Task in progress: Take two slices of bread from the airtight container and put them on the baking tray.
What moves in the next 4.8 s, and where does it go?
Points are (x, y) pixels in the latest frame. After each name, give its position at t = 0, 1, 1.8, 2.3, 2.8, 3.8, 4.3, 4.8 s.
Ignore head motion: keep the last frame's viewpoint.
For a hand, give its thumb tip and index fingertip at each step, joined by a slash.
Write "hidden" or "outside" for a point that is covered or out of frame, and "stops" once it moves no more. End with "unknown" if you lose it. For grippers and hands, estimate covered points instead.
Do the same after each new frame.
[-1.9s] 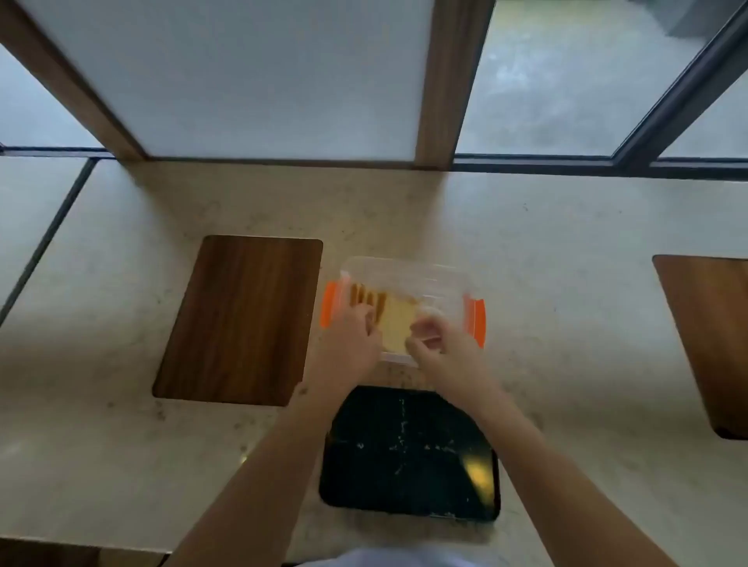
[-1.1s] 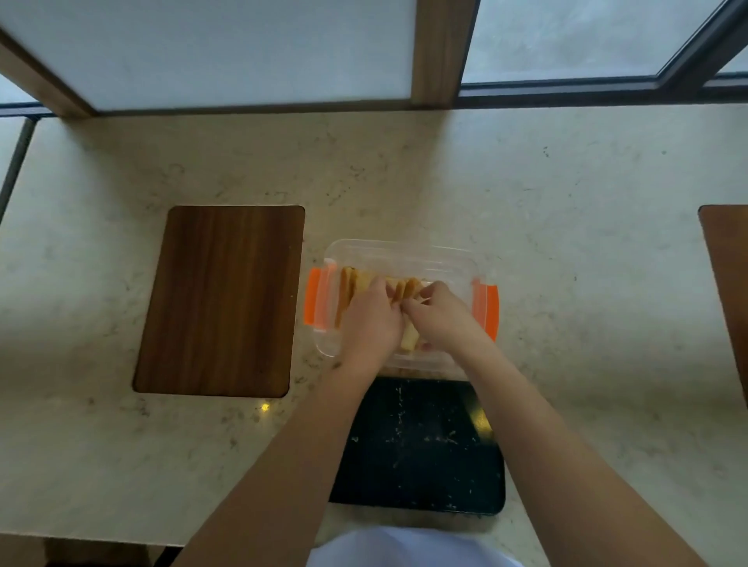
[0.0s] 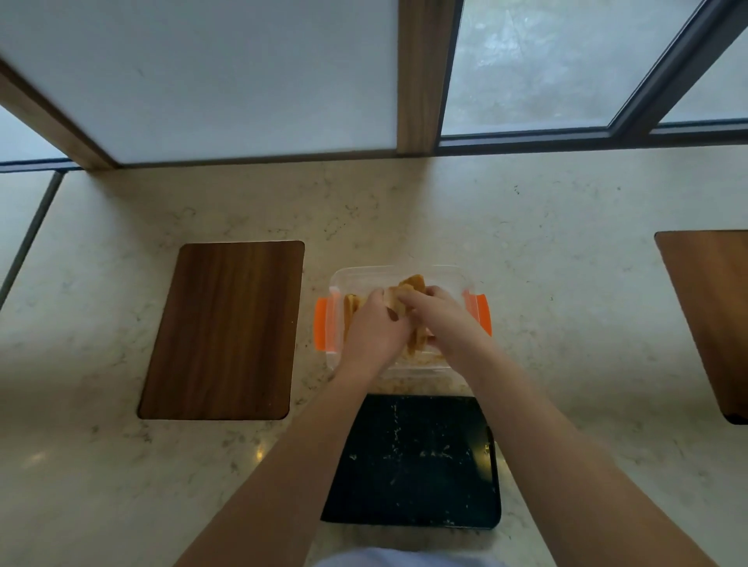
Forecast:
browned bread heel slice: (415, 306) (398, 449) (356, 435) (357, 430) (353, 430) (358, 440) (355, 442) (344, 422)
pale bread slice: (395, 304) (375, 443) (327, 454) (318, 453) (315, 457) (304, 457) (312, 457) (304, 458)
left hand: (418, 305)/(401, 293) (396, 442)/(387, 433) (338, 438)/(347, 435) (330, 441)/(306, 428) (327, 444)/(298, 430) (316, 450)/(284, 433) (325, 451)/(295, 431) (316, 450)/(284, 432)
right hand: (396, 293)/(408, 295) (385, 460)/(387, 434) (358, 447)/(367, 442) (372, 419)/(378, 408) (359, 458)/(372, 404) (357, 453)/(379, 408) (376, 460)/(357, 413) (346, 446)/(361, 398)

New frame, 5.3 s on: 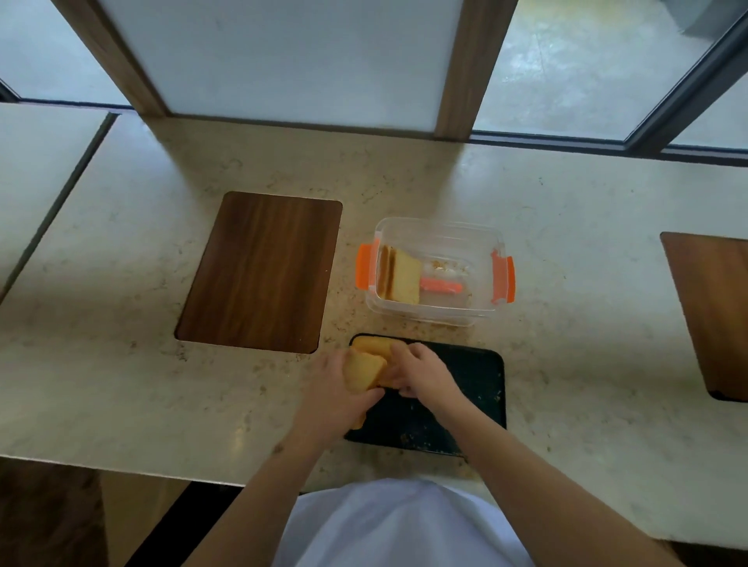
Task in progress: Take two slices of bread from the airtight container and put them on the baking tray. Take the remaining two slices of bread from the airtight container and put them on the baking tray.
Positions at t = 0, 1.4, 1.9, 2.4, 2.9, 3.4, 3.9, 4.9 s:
pale bread slice: (362, 378) (375, 417) (383, 419) stops
pale bread slice: (404, 277) (404, 277) (404, 277) (404, 277) (435, 286) (457, 266) (498, 315) (468, 394)
pale bread slice: (385, 271) (385, 271) (385, 271) (403, 268) (422, 265) (442, 261) (469, 308) (422, 392)
left hand: (383, 387)/(351, 348) (363, 406)/(354, 391) (402, 321)/(398, 306) (425, 253)/(428, 261) (425, 253)/(421, 271) (452, 256)/(442, 258) (498, 310)/(447, 288) (436, 386)/(402, 370)
right hand: (389, 344)/(392, 352) (394, 419)/(398, 419) (413, 351)/(409, 352) (419, 266)/(419, 270) (432, 246)/(425, 278) (441, 249)/(437, 264) (486, 303)/(467, 305) (474, 397)/(473, 379)

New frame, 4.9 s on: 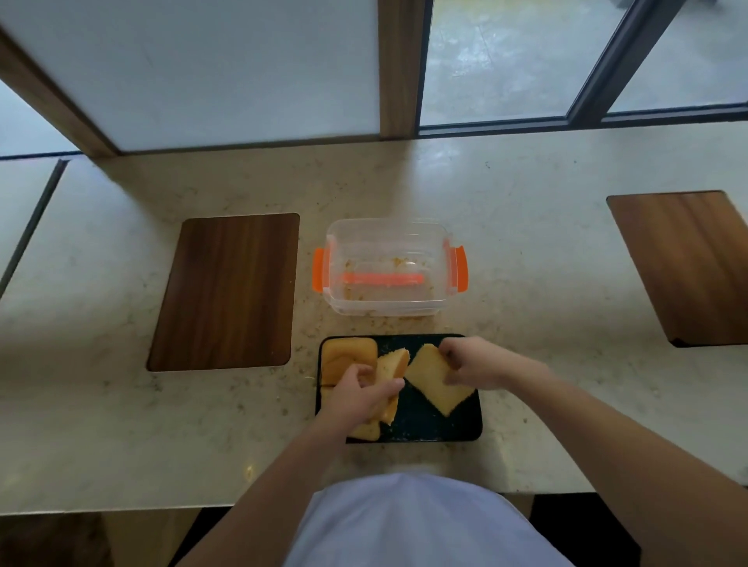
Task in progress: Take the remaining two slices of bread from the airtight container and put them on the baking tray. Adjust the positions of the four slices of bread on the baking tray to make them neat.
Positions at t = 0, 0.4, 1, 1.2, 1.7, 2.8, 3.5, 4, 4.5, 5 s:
browned bread heel slice: (348, 360) (348, 360) (348, 360) (348, 360) (348, 360) (348, 360) (348, 360) (348, 360) (349, 360) (364, 360)
pale bread slice: (438, 379) (430, 371) (434, 360) (435, 360) (441, 359) stops
pale bread slice: (390, 383) (393, 375) (400, 369) (402, 370) (441, 398) (450, 415) (438, 413) stops
left hand: (401, 376)/(371, 366) (403, 369)/(369, 362) (408, 362)/(380, 358) (411, 363)/(384, 358) (453, 419)/(435, 366) (429, 408)/(428, 401) (379, 381)/(367, 368) (345, 366)/(332, 361) (344, 362)/(340, 369) (359, 361)/(357, 364)
right hand: (444, 381)/(442, 364) (424, 403)/(439, 348) (454, 381)/(438, 336) (450, 382)/(439, 335) (440, 392)/(435, 384) (456, 423)/(466, 404) (439, 383)/(444, 361) (368, 377)/(381, 359) (366, 378)/(376, 369) (379, 377)/(388, 371)

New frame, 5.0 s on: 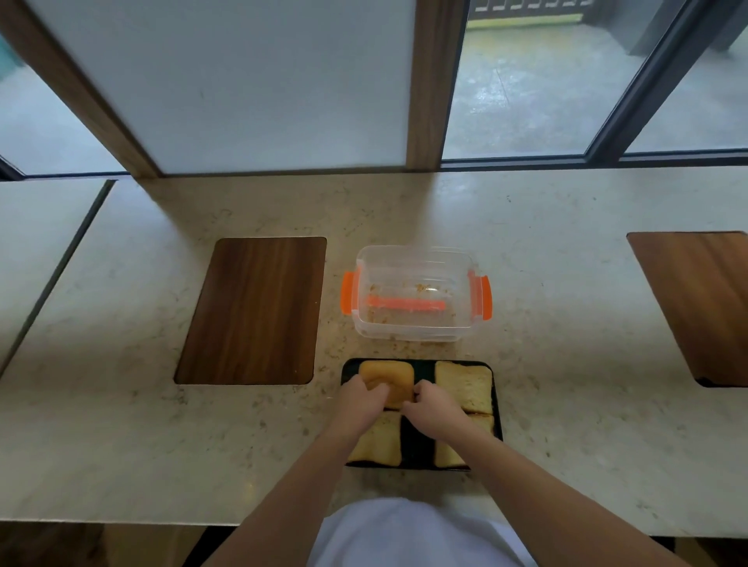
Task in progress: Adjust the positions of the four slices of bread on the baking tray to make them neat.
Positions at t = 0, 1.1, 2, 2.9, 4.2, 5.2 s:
left hand: (383, 384)/(381, 387) (376, 413)/(363, 401) (386, 394)/(370, 384) (374, 390)/(363, 380) (367, 389)/(357, 389) (440, 384)/(420, 358)
right hand: (401, 401)/(410, 396) (395, 440)/(404, 428) (406, 397)/(413, 391) (395, 393)/(403, 387) (388, 398)/(405, 387) (463, 399)/(478, 379)

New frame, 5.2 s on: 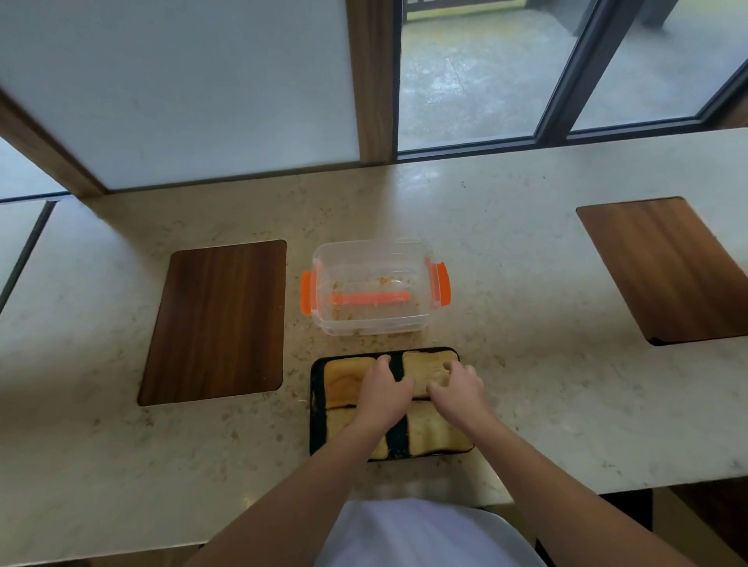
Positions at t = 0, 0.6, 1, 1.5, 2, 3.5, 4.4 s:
pale bread slice: (430, 373) (431, 373) (421, 373) (414, 373) (417, 372) (415, 373) (428, 373)
left hand: (407, 374)/(386, 351) (419, 372)/(401, 354) (410, 371)/(392, 357) (404, 374)/(387, 359) (410, 386)/(386, 374) (411, 382)/(386, 370) (426, 386)/(405, 373)
right hand: (431, 385)/(445, 364) (440, 385)/(458, 365) (429, 382)/(444, 366) (428, 381)/(439, 368) (454, 413)/(460, 403) (424, 387)/(442, 371) (438, 392)/(452, 378)

